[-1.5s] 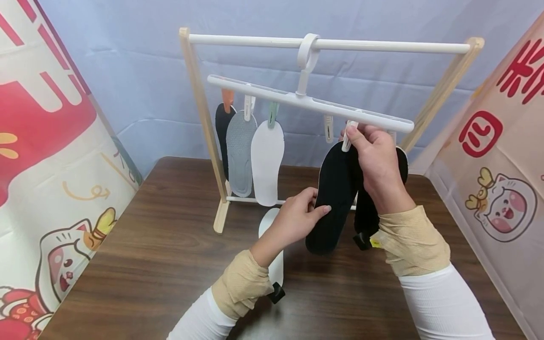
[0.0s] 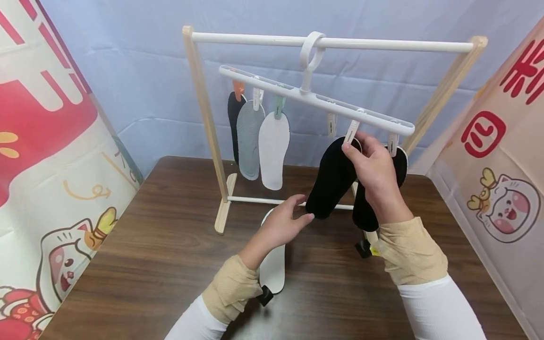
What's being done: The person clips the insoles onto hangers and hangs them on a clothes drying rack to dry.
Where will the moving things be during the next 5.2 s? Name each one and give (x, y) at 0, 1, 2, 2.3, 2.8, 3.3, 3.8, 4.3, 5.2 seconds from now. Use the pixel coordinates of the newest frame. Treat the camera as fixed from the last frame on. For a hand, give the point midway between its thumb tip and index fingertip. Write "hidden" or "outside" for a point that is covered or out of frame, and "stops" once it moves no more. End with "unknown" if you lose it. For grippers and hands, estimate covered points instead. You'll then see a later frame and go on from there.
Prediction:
black insole: (332, 178) (345, 171) (358, 171) (357, 170) (361, 168) (368, 170) stops
white textured insole: (274, 260) (274, 260) (274, 260) (279, 253) (280, 253) (280, 252) (282, 252) (285, 252) (288, 249)
left hand: (314, 205) (284, 221) (274, 236) (273, 241) (274, 245) (274, 245) (275, 245) (277, 244) (283, 240)
right hand: (352, 138) (351, 164) (352, 181) (351, 187) (351, 196) (347, 206) (345, 210) (341, 213) (335, 207)

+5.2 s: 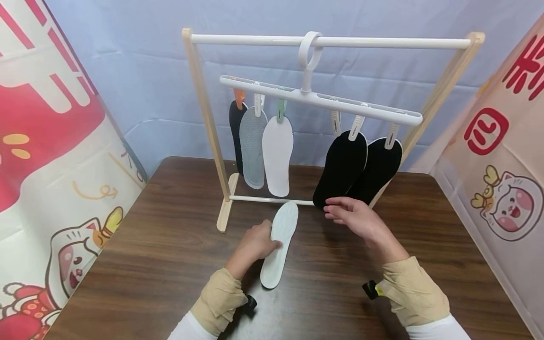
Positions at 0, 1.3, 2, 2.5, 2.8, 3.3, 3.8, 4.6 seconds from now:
white textured insole: (280, 244) (284, 242) (286, 241) (288, 239) (289, 238) (289, 234) (290, 231) (292, 225)
left hand: (283, 238) (288, 237) (291, 235) (291, 233) (293, 232) (293, 228) (293, 226) (296, 219)
right hand: (333, 205) (329, 190) (331, 180) (332, 175) (330, 172) (330, 166) (330, 161) (337, 151)

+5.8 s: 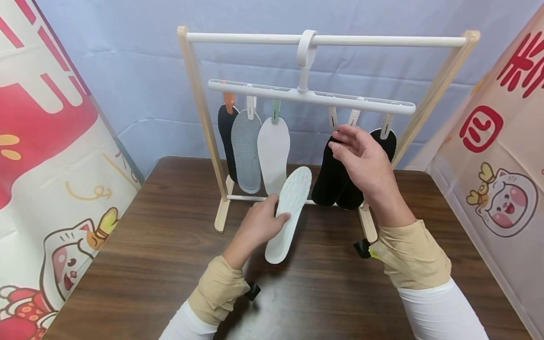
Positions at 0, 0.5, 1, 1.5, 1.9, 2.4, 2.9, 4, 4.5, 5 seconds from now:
white textured insole: (288, 214) (290, 213) (291, 213) (293, 212) (293, 210) (294, 206) (293, 205) (296, 202) stops
left hand: (291, 210) (293, 208) (294, 207) (296, 207) (296, 204) (296, 200) stops
right hand: (340, 135) (343, 129) (342, 126) (341, 122) (341, 123) (341, 122) (340, 117) (333, 110) (333, 107) (328, 108)

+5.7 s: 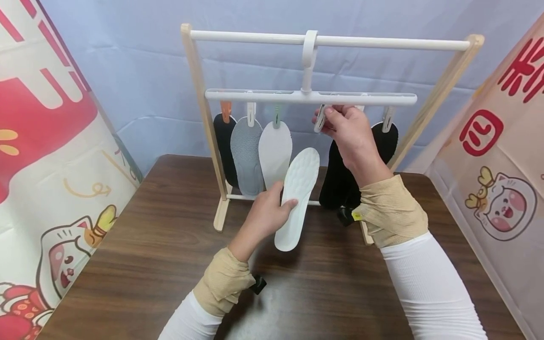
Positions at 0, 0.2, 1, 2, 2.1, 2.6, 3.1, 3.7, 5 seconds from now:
white textured insole: (297, 199) (297, 199) (299, 195) (302, 189) (302, 189) (303, 185) (305, 182) (307, 179) hidden
left hand: (298, 195) (298, 194) (300, 193) (301, 189) (302, 189) (303, 187) (305, 183) (307, 180) unknown

